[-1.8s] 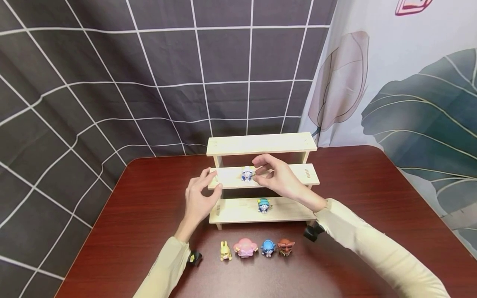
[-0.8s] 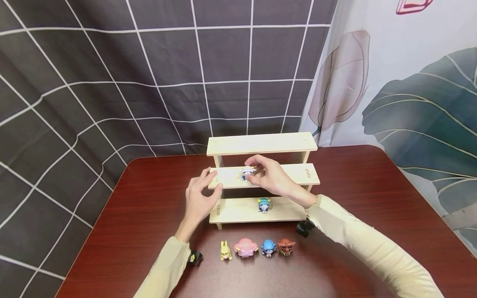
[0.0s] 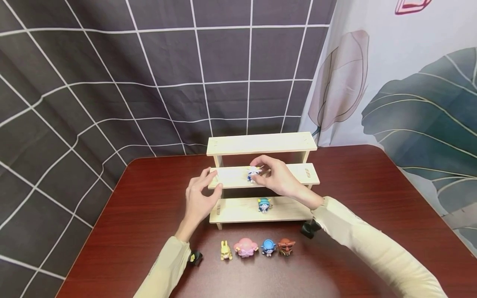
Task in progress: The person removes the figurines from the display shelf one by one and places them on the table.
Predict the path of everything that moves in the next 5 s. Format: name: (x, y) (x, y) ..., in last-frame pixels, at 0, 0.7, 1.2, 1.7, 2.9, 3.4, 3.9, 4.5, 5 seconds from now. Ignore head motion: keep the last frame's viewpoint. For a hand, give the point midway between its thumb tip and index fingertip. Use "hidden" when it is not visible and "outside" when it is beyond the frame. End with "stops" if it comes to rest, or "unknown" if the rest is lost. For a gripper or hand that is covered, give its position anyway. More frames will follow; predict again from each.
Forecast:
white and blue figurine: (253, 175) (269, 181) (278, 191) (287, 202) (302, 228) (304, 240) (304, 245) stops
right hand: (255, 173) (271, 180) (281, 191) (289, 203) (306, 229) (307, 242) (306, 248) stops

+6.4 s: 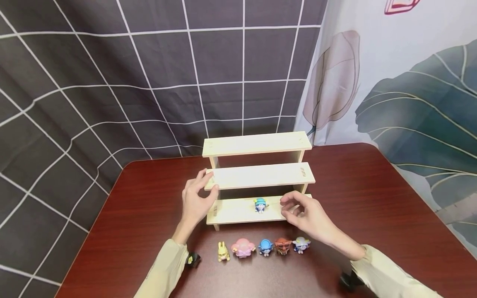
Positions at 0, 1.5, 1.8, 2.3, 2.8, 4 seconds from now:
figurine with teal hat: (260, 204) (261, 204) (261, 205) (269, 206) (282, 210) (311, 224)
right hand: (286, 210) (264, 204) (264, 205) (270, 207) (285, 211) (314, 225)

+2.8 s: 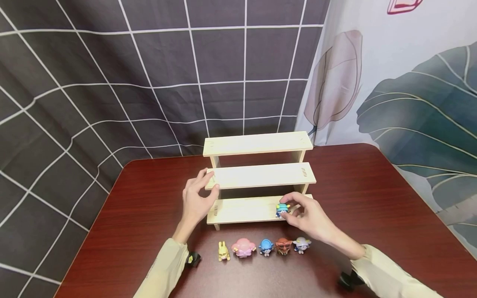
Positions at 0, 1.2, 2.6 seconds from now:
figurine with teal hat: (282, 210) (312, 224) (321, 238)
right hand: (285, 211) (314, 226) (324, 240)

